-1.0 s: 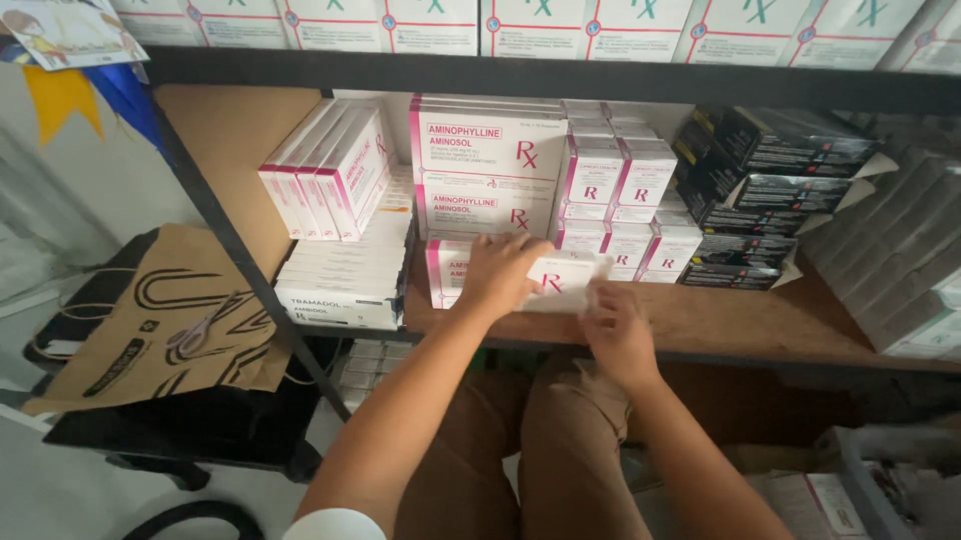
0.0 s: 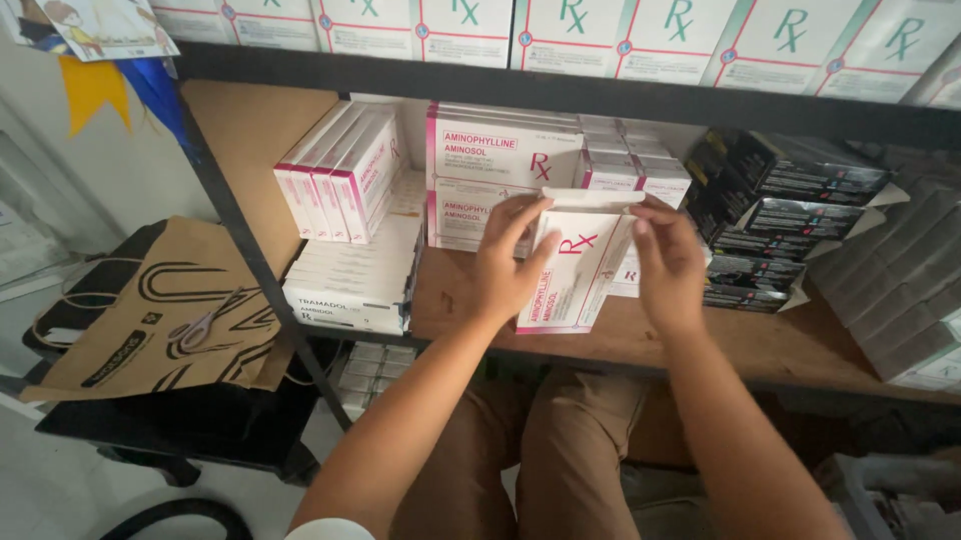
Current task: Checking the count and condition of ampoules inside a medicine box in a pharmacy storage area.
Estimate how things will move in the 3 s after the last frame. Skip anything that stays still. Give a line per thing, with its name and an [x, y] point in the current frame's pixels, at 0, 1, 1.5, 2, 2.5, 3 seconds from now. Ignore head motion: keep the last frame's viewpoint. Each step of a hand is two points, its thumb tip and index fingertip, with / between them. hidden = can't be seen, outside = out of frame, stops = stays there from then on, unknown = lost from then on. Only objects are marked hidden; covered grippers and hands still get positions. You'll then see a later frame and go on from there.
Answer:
white and pink aminophylline box: [574, 264] [577, 273] [580, 274] [577, 276] [605, 270] [587, 308]
left hand: [558, 236]/[548, 197] [557, 203]/[556, 198] [570, 219]/[564, 201] [568, 225]/[564, 199] [542, 310]/[531, 296] [511, 299]/[507, 276]
right hand: [637, 225]/[639, 214] [637, 216]/[635, 216] [636, 220]/[637, 219] [622, 242]/[595, 216] [644, 247]/[668, 224] [656, 325]/[668, 316]

